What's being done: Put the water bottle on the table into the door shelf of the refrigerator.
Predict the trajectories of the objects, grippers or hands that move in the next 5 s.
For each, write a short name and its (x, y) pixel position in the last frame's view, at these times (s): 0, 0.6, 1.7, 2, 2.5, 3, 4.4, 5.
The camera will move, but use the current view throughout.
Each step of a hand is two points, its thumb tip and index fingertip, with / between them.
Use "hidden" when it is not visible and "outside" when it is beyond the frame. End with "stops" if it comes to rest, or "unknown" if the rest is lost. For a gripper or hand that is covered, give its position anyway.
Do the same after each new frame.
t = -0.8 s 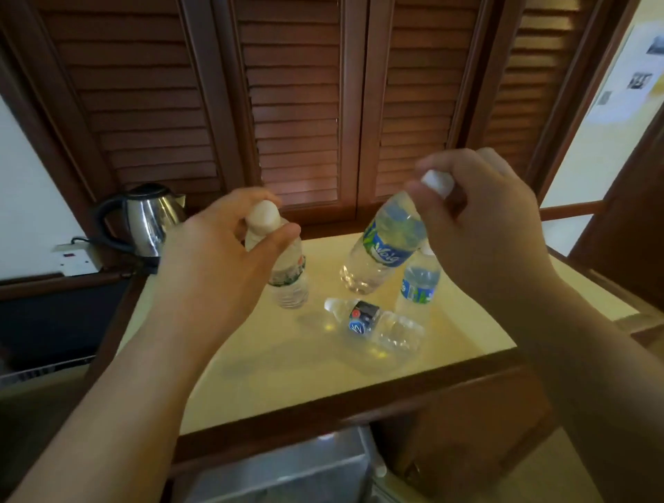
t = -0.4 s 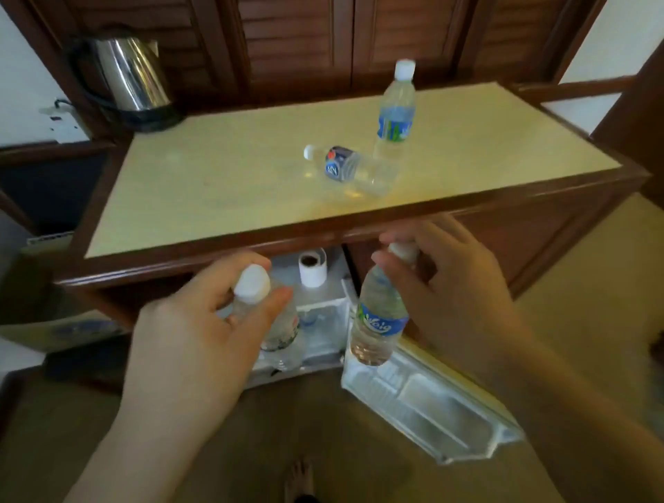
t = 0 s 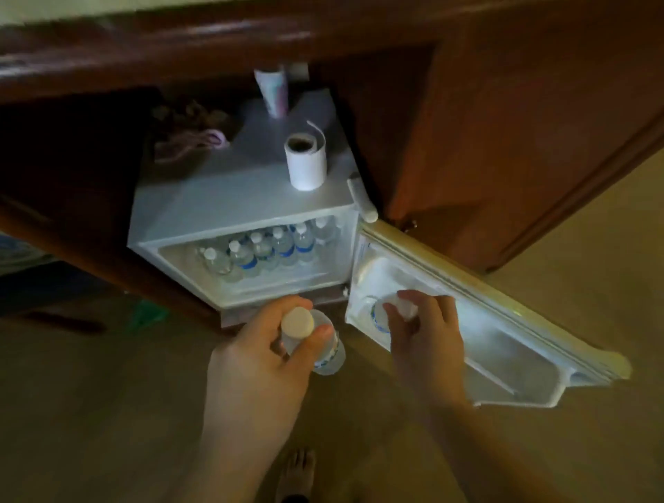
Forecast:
water bottle with white, green and red label: (315, 341) (352, 349) (399, 333) (412, 339) (414, 337) (432, 354) stops
water bottle with blue and green label: (388, 313) (403, 341) (462, 372) (467, 373) (468, 371) (460, 372) stops
water bottle with dark blue label: hidden hidden hidden hidden hidden hidden (384, 9) outside
left hand: (328, 334)/(314, 308) (359, 348)/(352, 331) (413, 331)/(407, 315) (423, 348)/(416, 321) (425, 350)/(410, 332) (432, 379)/(418, 339) outside unknown
right hand: (389, 308)/(397, 292) (401, 346)/(405, 340) (466, 370)/(487, 371) (467, 375)/(490, 375) (450, 379)/(480, 382) (445, 386)/(471, 381) outside unknown

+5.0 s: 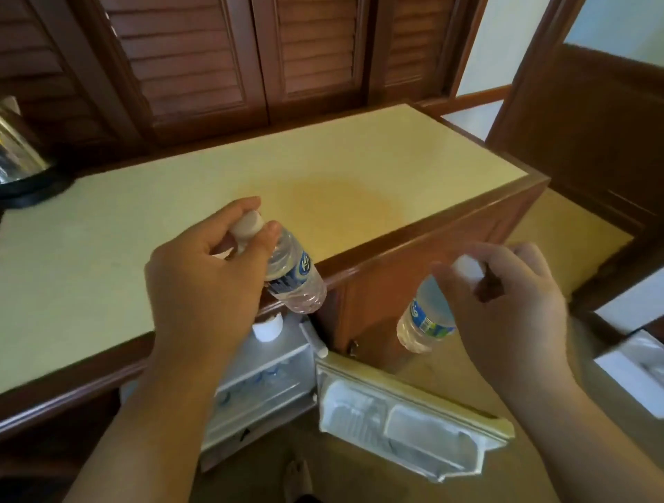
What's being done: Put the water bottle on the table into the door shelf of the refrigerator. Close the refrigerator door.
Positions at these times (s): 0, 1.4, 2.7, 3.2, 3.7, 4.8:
water bottle with blue and green label: (433, 310) (358, 430) (364, 429) (364, 429) (364, 429) hidden
water bottle with dark blue label: (284, 269) hidden (339, 402) (336, 414) (336, 414) hidden
mini refrigerator door: (410, 417) (410, 417) (410, 417) (403, 423) (356, 472) (250, 415)
right hand: (442, 272)/(454, 260) (357, 436)/(362, 422) (371, 383)/(386, 382) (368, 387)/(382, 385) (343, 443)/(351, 409) (209, 410)/(216, 377)

